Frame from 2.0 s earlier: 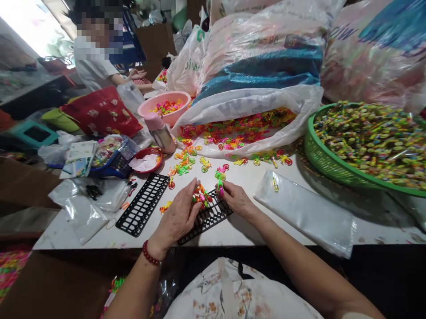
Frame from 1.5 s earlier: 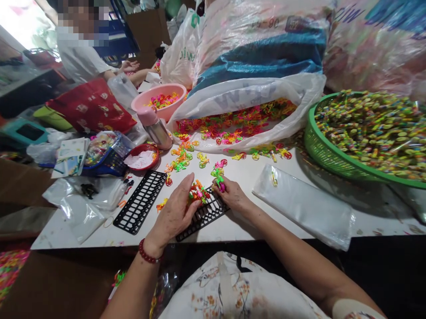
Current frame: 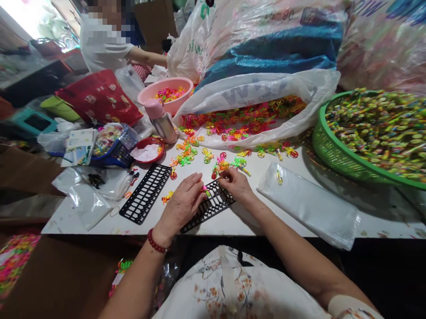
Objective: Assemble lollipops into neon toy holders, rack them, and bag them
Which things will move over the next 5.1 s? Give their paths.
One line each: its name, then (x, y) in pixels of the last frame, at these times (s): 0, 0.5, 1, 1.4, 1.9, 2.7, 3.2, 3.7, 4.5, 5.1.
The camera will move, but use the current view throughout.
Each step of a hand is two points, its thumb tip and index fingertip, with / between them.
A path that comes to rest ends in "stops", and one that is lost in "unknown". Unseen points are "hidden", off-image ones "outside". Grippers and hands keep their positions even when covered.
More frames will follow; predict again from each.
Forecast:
green toy with pink wheel: (238, 164) (238, 164) (238, 164) (239, 165) (220, 175) (213, 190) hidden hidden hidden hidden
orange and red lollipop toy: (219, 170) (216, 182) (212, 191) hidden hidden hidden hidden hidden hidden hidden
yellow-green lollipop toy: hidden hidden hidden hidden hidden hidden (278, 149) (276, 154) (214, 180) (215, 190)
left hand: (203, 195)/(207, 185) (203, 195)/(208, 188) (204, 197)/(213, 181) (208, 200)/(212, 182) (205, 193)/(211, 177) (211, 198)/(213, 178) (214, 201)/(217, 183) (211, 203)/(215, 183) (209, 205)/(213, 182) (213, 205)/(218, 182)
right hand: (218, 181)/(219, 179) (209, 187)/(210, 187) (212, 192)/(206, 192) (242, 172)/(240, 171) (216, 182)/(215, 183) (221, 186)/(217, 181) (281, 154)/(282, 155) (281, 165)/(274, 162) (213, 187)/(210, 187) (247, 171)/(242, 165)

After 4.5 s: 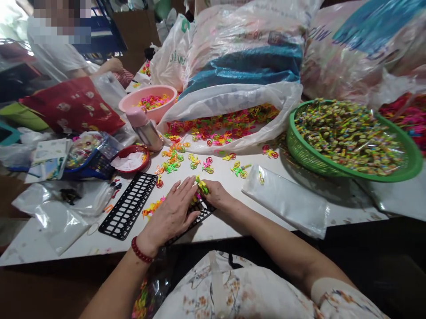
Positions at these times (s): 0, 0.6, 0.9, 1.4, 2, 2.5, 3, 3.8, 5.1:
yellow-green lollipop toy: (201, 185) (202, 196) (201, 195) (200, 196) hidden hidden hidden hidden hidden
green and yellow lollipop toy: (238, 169) (238, 169) (238, 169) (238, 169) (238, 169) (238, 169) (238, 169) (217, 176) (203, 188)
red and yellow lollipop toy: (270, 152) (270, 152) (270, 148) (261, 155) (248, 158) (204, 185) hidden hidden hidden
left hand: (196, 211)/(199, 187) (200, 210)/(204, 187) (201, 210)/(203, 188) (201, 209)/(202, 188) (201, 209)/(203, 190) (200, 208)/(204, 188) (204, 211)/(209, 186) (201, 208)/(205, 185) (205, 194)/(207, 180)
right hand: (200, 192)/(197, 192) (232, 175)/(227, 169) (275, 153)/(271, 151) (269, 156)/(263, 153) (245, 169)/(243, 166) (204, 190)/(201, 193) (204, 194)/(197, 193) (218, 179)/(215, 179) (204, 190)/(204, 193)

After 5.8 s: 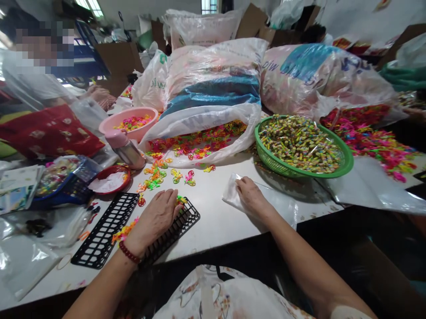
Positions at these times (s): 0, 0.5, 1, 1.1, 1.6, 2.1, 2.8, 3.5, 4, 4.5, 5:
black slotted rack with toys: (172, 230) (156, 235) (162, 237) (162, 237) (167, 232) stops
pink toy holder: (190, 177) (190, 177) (191, 179) (191, 180) (208, 210) (212, 236) (195, 231) (202, 231) (201, 230) (205, 223) (211, 207)
small wrapped lollipop: (237, 182) (219, 177) (194, 184) (194, 186) (213, 222) (213, 225) (212, 229) (209, 230) (205, 231) hidden hidden
left hand: (182, 206)/(181, 193) (194, 222)/(198, 211) (201, 228)/(206, 222) (201, 227)/(205, 217) (208, 212)/(207, 212) (210, 224)/(211, 228) (195, 219)/(196, 217) (198, 220)/(200, 220) (197, 220)/(199, 220) (195, 218)/(197, 214) (193, 216)/(195, 210)
right hand: (239, 186)/(235, 184) (218, 179)/(215, 178) (195, 184)/(196, 185) (195, 186)/(197, 188) (211, 224)/(210, 222) (220, 229)/(210, 222) (212, 227)/(214, 223) (209, 231)/(210, 227) (210, 234)/(206, 234) (211, 225)/(208, 219) (207, 213)/(206, 210)

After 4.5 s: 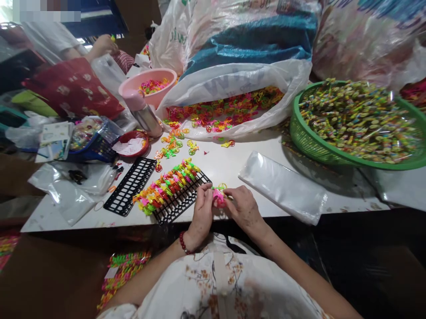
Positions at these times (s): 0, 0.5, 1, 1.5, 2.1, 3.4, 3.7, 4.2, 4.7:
pink toy holder: (219, 197) (227, 182) (212, 172) (200, 164) (200, 170) (200, 170) (203, 173) (202, 170) (197, 173)
left hand: (210, 190)/(212, 187) (207, 188)/(210, 183) (194, 172)/(199, 168) (194, 171)/(200, 164) (194, 172)/(200, 157) (189, 159)/(189, 154) (187, 160)/(187, 159) (188, 163)/(189, 160) (194, 175)/(200, 169)
right hand: (225, 199)/(222, 194) (222, 188)/(221, 184) unknown

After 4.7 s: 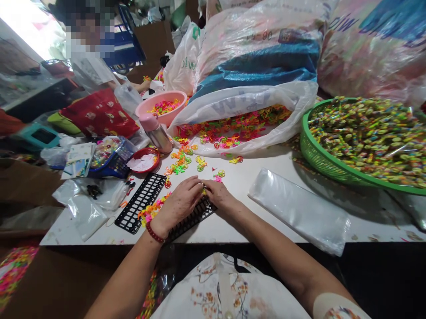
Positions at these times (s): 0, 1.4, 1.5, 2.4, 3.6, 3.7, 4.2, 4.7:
pink toy holder: (205, 191) (229, 209) (230, 214) (228, 229) (235, 226) (234, 226) (234, 225) (231, 219)
left hand: (202, 195)/(208, 188) (226, 201)/(225, 204) (226, 205)/(225, 208) (225, 218)/(223, 219) (223, 223)/(223, 206) (224, 224)/(229, 211) (226, 225)/(230, 224) (225, 219)/(223, 207)
right hand: (203, 190)/(196, 186) (227, 221)/(230, 215) (228, 228)/(231, 218) (233, 234)/(228, 226) (235, 234)/(228, 229) (234, 235)/(227, 235) (234, 235)/(228, 237) (228, 229)/(226, 225)

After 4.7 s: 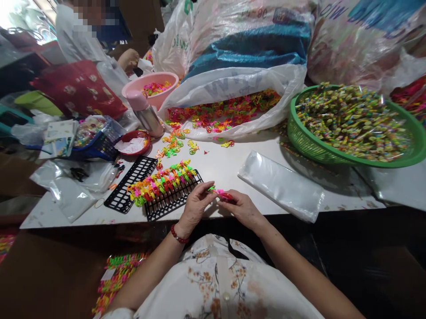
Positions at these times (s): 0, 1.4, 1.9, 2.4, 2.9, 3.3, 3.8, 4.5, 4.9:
pink toy holder: (222, 194) (199, 170) (197, 170) hidden hidden hidden hidden (196, 170) hidden
left hand: (217, 194)/(215, 184) (188, 167)/(199, 156) (188, 159)/(195, 152) (187, 158)/(190, 151) (184, 161)/(191, 163) (185, 161)/(193, 160) (185, 161)/(190, 165) (124, 149)/(133, 149) (132, 193)/(142, 186)
right hand: (219, 202)/(217, 200) (199, 171)/(195, 173) (200, 172)/(195, 170) (190, 164)/(187, 155) (191, 163)/(188, 157) (191, 164)/(182, 157) (190, 166)/(182, 160) (202, 192)/(203, 191) (195, 180)/(191, 176)

